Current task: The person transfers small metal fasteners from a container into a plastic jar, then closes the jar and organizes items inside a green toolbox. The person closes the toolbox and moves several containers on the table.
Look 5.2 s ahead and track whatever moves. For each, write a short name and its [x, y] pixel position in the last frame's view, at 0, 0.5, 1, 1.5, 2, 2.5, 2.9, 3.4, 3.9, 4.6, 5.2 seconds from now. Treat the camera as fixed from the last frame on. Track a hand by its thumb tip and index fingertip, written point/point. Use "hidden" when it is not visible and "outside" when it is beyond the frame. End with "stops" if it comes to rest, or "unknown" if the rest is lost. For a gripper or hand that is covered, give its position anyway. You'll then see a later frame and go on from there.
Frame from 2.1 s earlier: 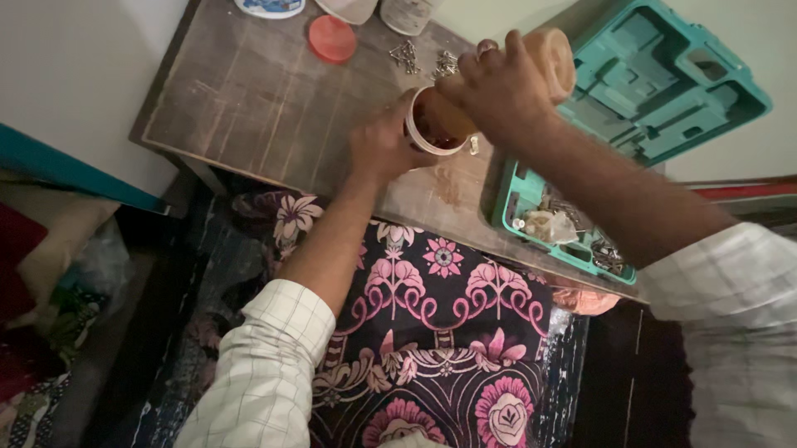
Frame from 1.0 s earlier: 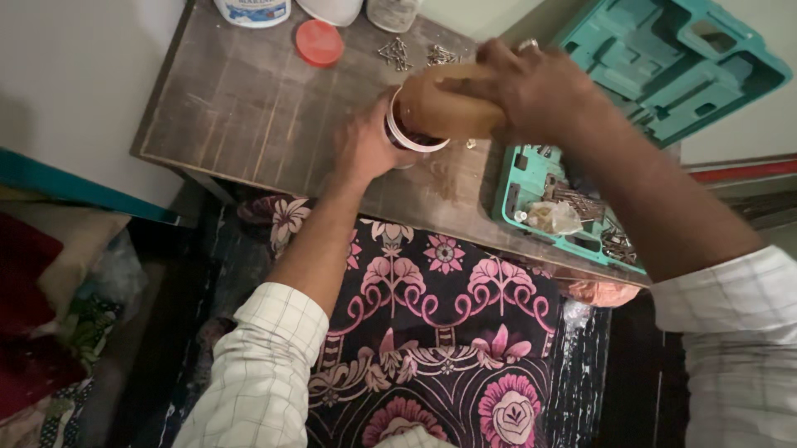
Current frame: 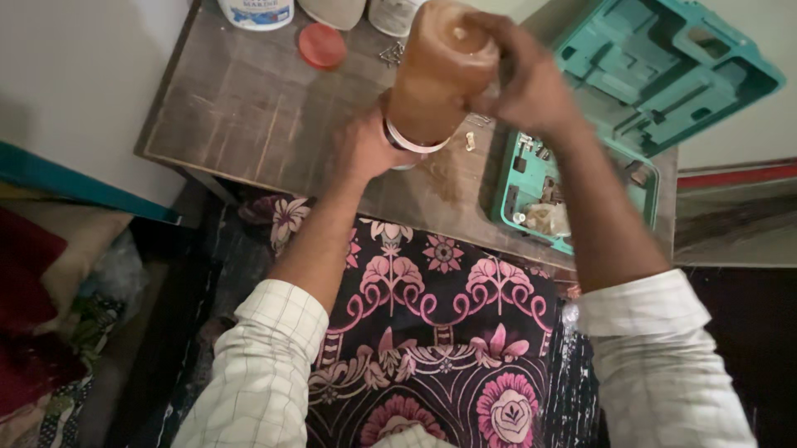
amber plastic jar: [438, 75] [536, 109] [570, 115] [573, 110] [567, 116] [577, 108] [552, 126] [516, 120] [495, 133] [485, 144] [485, 144]
pink and white tub of rusty nails: [413, 134] [420, 132] [409, 119] [401, 126] [398, 129] [302, 86] [227, 86] [258, 108] stops
handful of long silver screws: hidden hidden hidden hidden hidden hidden hidden hidden hidden [369, 139] [418, 172]
left hand: [420, 157]/[400, 99] [426, 163]/[416, 94] [407, 141]/[382, 84] [378, 117]/[372, 121] [376, 115]/[360, 124] [263, 71]/[261, 79] [184, 72]/[175, 85] [433, 153]/[411, 101] [444, 167]/[404, 130] [323, 104]/[375, 99] [499, 187]/[499, 161]
right hand: [463, 106]/[474, 20] [506, 142]/[592, 115] [525, 135]/[582, 125] [535, 134]/[592, 121] [539, 135]/[581, 128] [535, 137]/[556, 113] [516, 144]/[522, 109] [488, 156]/[495, 113] [422, 176]/[475, 124] [439, 164]/[499, 125] [482, 177]/[460, 155]

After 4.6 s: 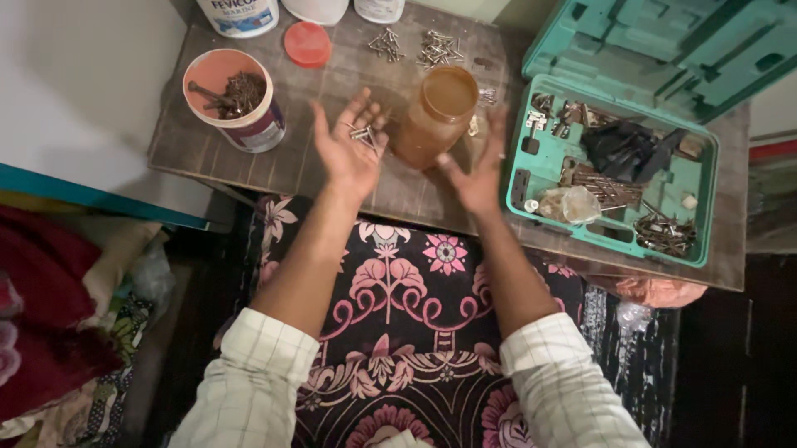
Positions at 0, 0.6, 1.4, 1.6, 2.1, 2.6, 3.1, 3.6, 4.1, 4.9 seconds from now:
amber plastic jar: [435, 118] [435, 118] [517, 102] [519, 98] [442, 106] [430, 157] [411, 148] [406, 142] [412, 142] [391, 120]
handful of long silver screws: [364, 134] [420, 166] [484, 201] [478, 198] [475, 192] [493, 176] [459, 124] hidden hidden hidden
left hand: [311, 102]/[368, 92] [488, 179]/[497, 150] [520, 140]/[510, 60] [517, 130]/[517, 78] [425, 150]/[402, 68] [403, 187]/[408, 124] [406, 181]/[398, 114] [410, 176]/[399, 109] [410, 175]/[393, 106] [404, 157]/[371, 91]
right hand: [438, 156]/[503, 109] [482, 168]/[457, 146] [494, 174]/[487, 186] [486, 174]/[478, 186] [489, 172]/[481, 178] [524, 153]/[504, 154] [504, 79]/[481, 106] [491, 84]/[466, 106] [538, 93]/[517, 99] [483, 156]/[478, 145]

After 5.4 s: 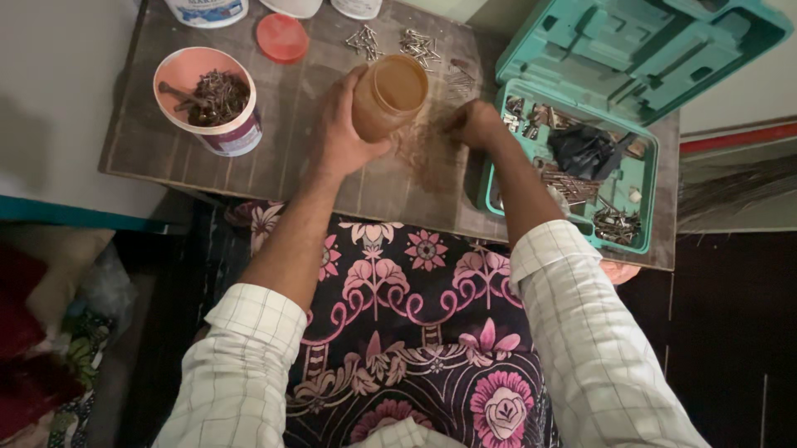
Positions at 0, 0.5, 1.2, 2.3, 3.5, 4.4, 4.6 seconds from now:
amber plastic jar: [389, 97] [405, 119] [401, 111] stops
left hand: [389, 138]/[360, 68] [395, 151]/[385, 84] [395, 144]/[381, 76] stops
right hand: [454, 139]/[449, 128] [484, 103]/[484, 92] [448, 133]/[452, 125] [454, 138]/[458, 128] [474, 102]/[472, 68] [467, 105]/[464, 73] [460, 99]/[455, 78]

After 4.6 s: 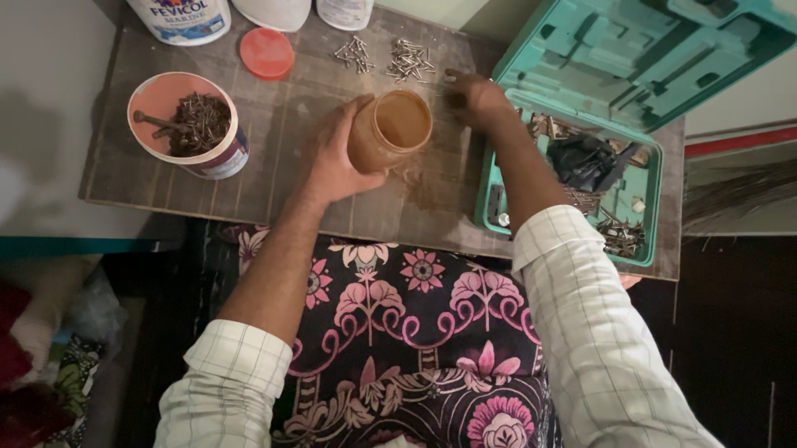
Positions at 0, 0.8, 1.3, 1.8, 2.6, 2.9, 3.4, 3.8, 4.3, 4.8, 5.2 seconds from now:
amber plastic jar: [389, 132] [392, 136] [390, 135] [393, 135] [390, 140] [392, 135] [370, 142] [391, 168] [335, 107] [347, 93] [364, 101]
bunch of thin nails: [453, 100] hidden hidden hidden [401, 123] hidden hidden hidden hidden hidden hidden
left hand: [383, 167]/[366, 95] [382, 170]/[371, 101] [381, 171]/[370, 100] [382, 172]/[371, 100] [385, 178]/[375, 104] [385, 173]/[366, 100] [368, 181]/[344, 109] [375, 202]/[376, 134] [359, 137]/[297, 85] [359, 133]/[306, 66] [369, 143]/[329, 69]
right hand: [454, 112]/[448, 90] [452, 129]/[456, 124] [450, 133]/[454, 115] [450, 121]/[452, 120] [403, 130]/[427, 123] [455, 111]/[452, 103] [454, 187]/[451, 181] [427, 180]/[431, 161] [435, 123]/[435, 108] [389, 112]/[390, 103] [401, 119]/[401, 98]

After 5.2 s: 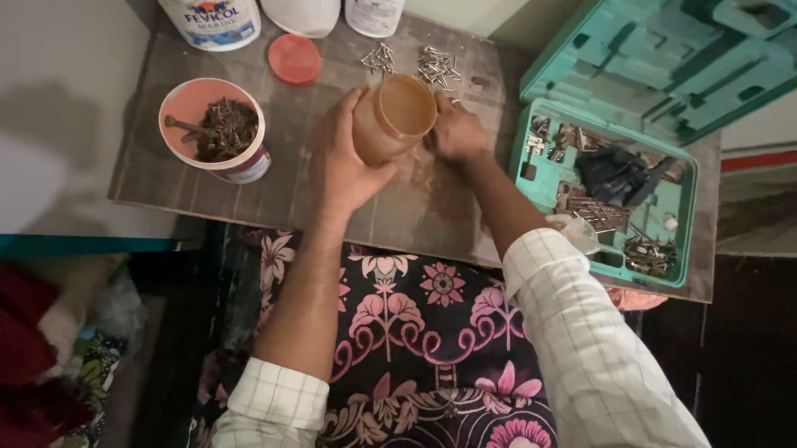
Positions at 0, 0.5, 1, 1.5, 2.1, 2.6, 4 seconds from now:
amber plastic jar: [392, 119] [397, 122] [402, 127] [406, 130] [418, 139] [425, 154] [398, 122]
bunch of tiny screws: hidden hidden hidden [479, 135] [459, 124] [462, 143] hidden
left hand: [395, 161]/[359, 87] [397, 163]/[365, 89] [402, 165]/[371, 92] [401, 170]/[376, 96] [413, 182]/[399, 105] [416, 189]/[412, 118] [398, 158]/[366, 89]
right hand: [426, 132]/[428, 111] [439, 127]/[444, 128] [453, 95]/[458, 110] [489, 112]/[485, 125] [486, 67]/[484, 108] [484, 92]/[481, 134] [435, 138]/[441, 126]

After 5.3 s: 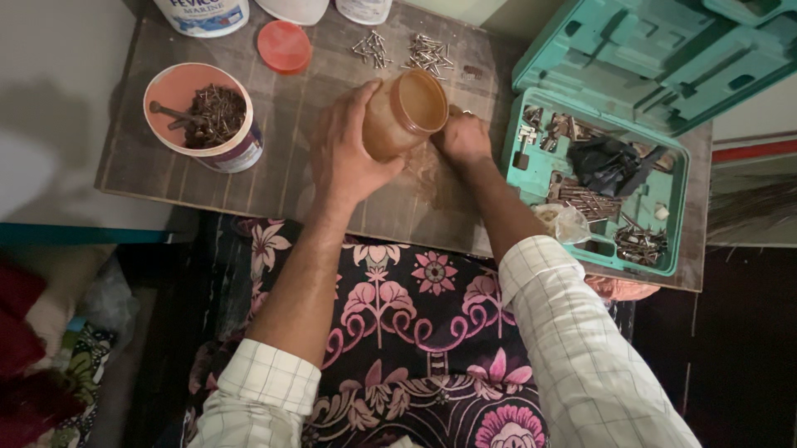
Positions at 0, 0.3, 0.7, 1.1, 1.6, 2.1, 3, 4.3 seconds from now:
right hand: [433, 130]/[441, 120] [433, 132]/[443, 129] [492, 103]/[487, 123] [492, 102]/[487, 129] [488, 42]/[473, 79] [490, 79]/[481, 101] [438, 157]/[437, 147] [451, 144]/[451, 141]

